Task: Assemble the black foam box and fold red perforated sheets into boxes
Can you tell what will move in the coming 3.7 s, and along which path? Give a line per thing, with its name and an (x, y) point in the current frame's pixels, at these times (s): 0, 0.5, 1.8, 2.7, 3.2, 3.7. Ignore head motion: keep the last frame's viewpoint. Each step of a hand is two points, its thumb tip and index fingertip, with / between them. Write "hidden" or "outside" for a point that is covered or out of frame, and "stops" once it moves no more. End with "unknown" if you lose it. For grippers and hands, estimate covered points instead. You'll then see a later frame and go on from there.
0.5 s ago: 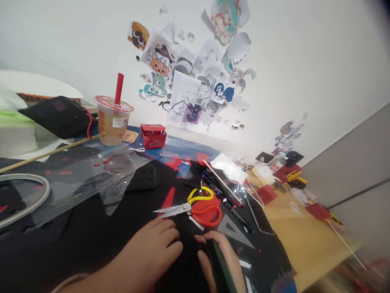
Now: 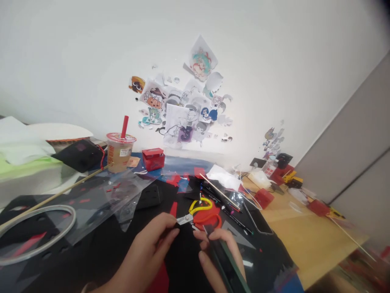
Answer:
dark green utility knife: (228, 267) (270, 280) (259, 280) (232, 275) (236, 260) (248, 253)
black foam panel with cutout: (196, 238) (225, 231) (211, 224) (203, 219) (204, 214) (204, 214)
small black foam scrap: (175, 225) (168, 217) (181, 227) (179, 227) hidden hidden
left hand: (176, 231)/(179, 236) (178, 216)/(169, 228) (189, 241)/(179, 224) (180, 235)/(182, 228) (174, 242)/(181, 240) (169, 248)/(181, 247)
right hand: (200, 251)/(210, 239) (223, 235)/(224, 222) (232, 229)/(238, 226) (221, 233)/(227, 232) (225, 213)/(226, 210) (236, 219)/(235, 213)

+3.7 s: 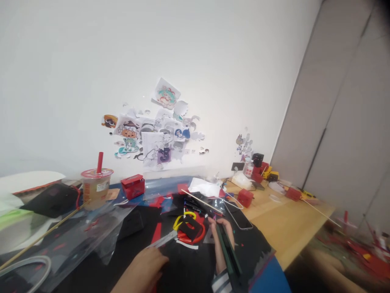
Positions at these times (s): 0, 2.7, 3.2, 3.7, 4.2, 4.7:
dark green utility knife: (228, 251) (196, 246) hidden hidden hidden hidden
clear plastic sheet: (97, 233) (97, 233) (97, 233) (71, 232) (73, 231) (68, 232)
left hand: (157, 270)/(169, 266) outside (37, 276)/(64, 250) (37, 271)/(65, 253) (22, 267)/(58, 244) outside/(43, 233)
right hand: (215, 223)/(214, 218) (212, 233)/(209, 220) (205, 237)/(193, 222) (128, 238)/(116, 237) (127, 249)/(119, 242) (114, 240)/(114, 242)

